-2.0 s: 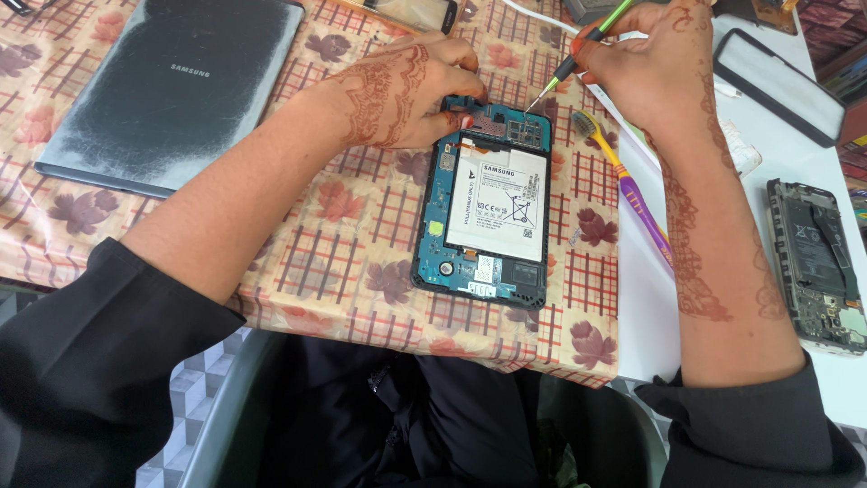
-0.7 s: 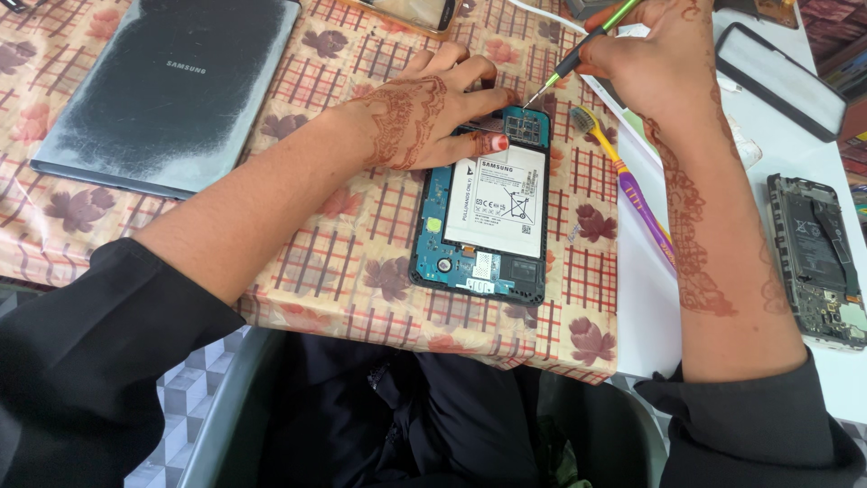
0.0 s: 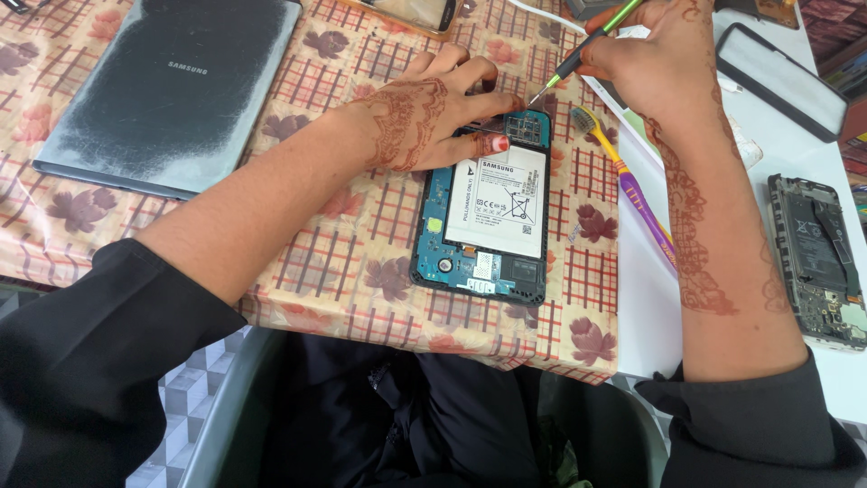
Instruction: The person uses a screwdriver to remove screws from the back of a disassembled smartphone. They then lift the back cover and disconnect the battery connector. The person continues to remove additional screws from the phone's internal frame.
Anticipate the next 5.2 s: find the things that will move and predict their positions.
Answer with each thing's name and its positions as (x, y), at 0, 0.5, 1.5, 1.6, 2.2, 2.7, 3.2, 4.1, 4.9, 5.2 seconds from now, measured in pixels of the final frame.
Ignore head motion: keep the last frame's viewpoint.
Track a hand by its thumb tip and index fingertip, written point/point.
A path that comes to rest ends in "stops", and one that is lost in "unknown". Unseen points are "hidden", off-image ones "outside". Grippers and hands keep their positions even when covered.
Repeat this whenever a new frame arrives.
green and black precision screwdriver: (588, 43) (585, 41) (593, 34) (594, 31) (579, 35) (572, 40) (562, 33) (567, 43) (566, 38) (573, 46)
left hand: (493, 149)/(517, 108) (496, 152)/(516, 116) (497, 157)/(516, 111) (498, 157)/(514, 112) (502, 157)/(514, 111) (501, 156)/(514, 112) (502, 156)/(515, 111) (501, 155)/(513, 112) (465, 190)/(494, 100) (465, 191)/(491, 100)
right hand: (592, 49)/outside (590, 37)/(593, 18) (588, 35)/(591, 24) (587, 36)/(589, 23) (564, 67)/(574, 20) (559, 69)/(568, 14) (548, 67)/(564, 26) (557, 47)/(587, 36) (563, 32)/(581, 20) (582, 9)/(584, 8)

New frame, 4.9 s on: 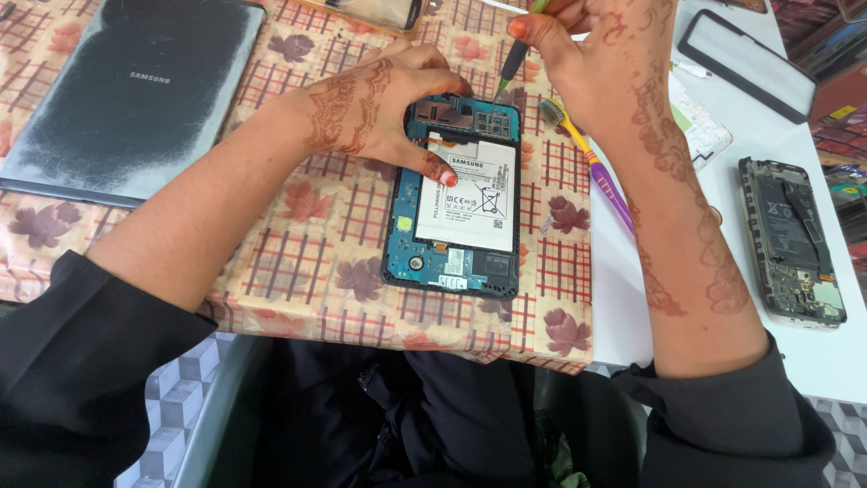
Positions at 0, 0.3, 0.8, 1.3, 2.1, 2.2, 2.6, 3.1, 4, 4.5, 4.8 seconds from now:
green and black precision screwdriver: (527, 30) (532, 37) (526, 38) (525, 36) (525, 31) (527, 30) (529, 35) (459, 68) (512, 38) (572, 48) (571, 49)
left hand: (438, 187)/(462, 95) (438, 188)/(459, 96) (437, 186)/(457, 97) (380, 79)/(399, 63) (371, 95)/(384, 83) (363, 73)/(382, 67) (309, 14)/(323, 12) (326, 36)/(340, 16) (332, 32)/(346, 13) (350, 38)/(355, 19) (346, 40)/(359, 19)
right hand: (524, 23)/(540, 11) outside outside (507, 26)/(544, 9) (515, 21)/outside (535, 12)/outside (522, 8)/outside (458, 52)/(460, 48) (511, 11)/(514, 10) (578, 18)/(576, 26) (572, 28)/(574, 36)

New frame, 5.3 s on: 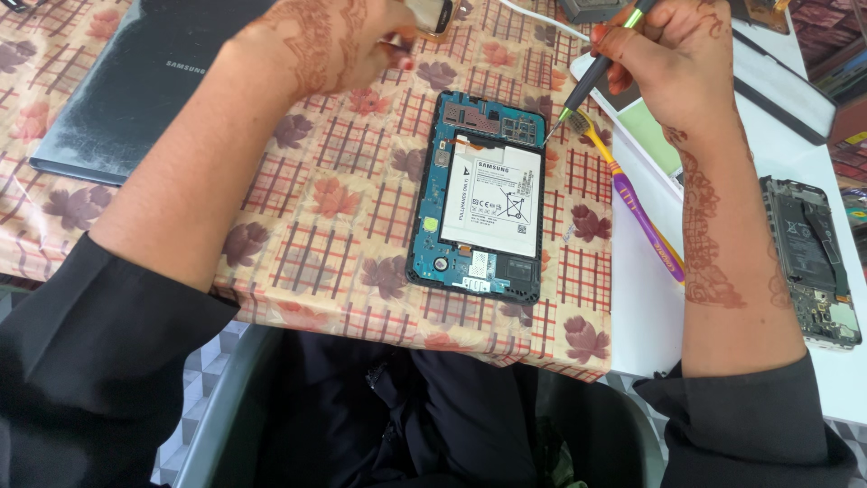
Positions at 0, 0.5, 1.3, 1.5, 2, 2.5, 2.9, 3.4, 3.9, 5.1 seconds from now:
green and black precision screwdriver: (603, 61) (604, 60) (603, 62) (606, 72) (605, 71) (602, 72) (601, 74) (595, 81) (593, 82) (609, 79)
left hand: (397, 57)/(414, 24) (497, 187)/(529, 143) (500, 184)/(530, 146) (493, 183)/(528, 145) (495, 188)/(528, 146) (495, 190)/(529, 147) (499, 180)/(528, 140) (484, 142)/(500, 102) (482, 136)/(491, 104) (486, 135)/(492, 104)
right hand: (604, 39)/(606, 47) (604, 39)/(602, 50) (600, 40)/(602, 48) (604, 63)/(613, 55) (623, 64)/outside (579, 101)/(658, 24) (573, 109)/(658, 25) (567, 113)/(650, 33) (575, 98)/(645, 35) (591, 95)/(667, 40)

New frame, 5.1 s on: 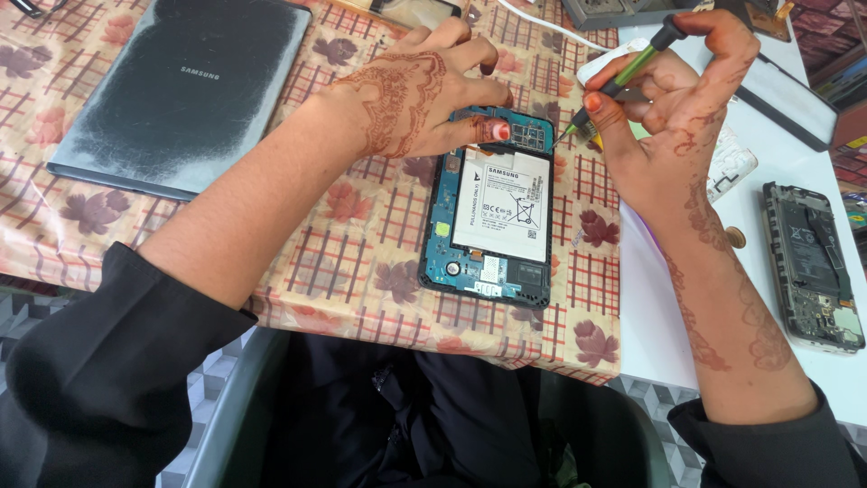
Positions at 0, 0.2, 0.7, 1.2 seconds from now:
right hand: (598, 99)/(676, 47) (594, 99)/(674, 46) (592, 101)/(671, 49) (584, 112)/(667, 46)

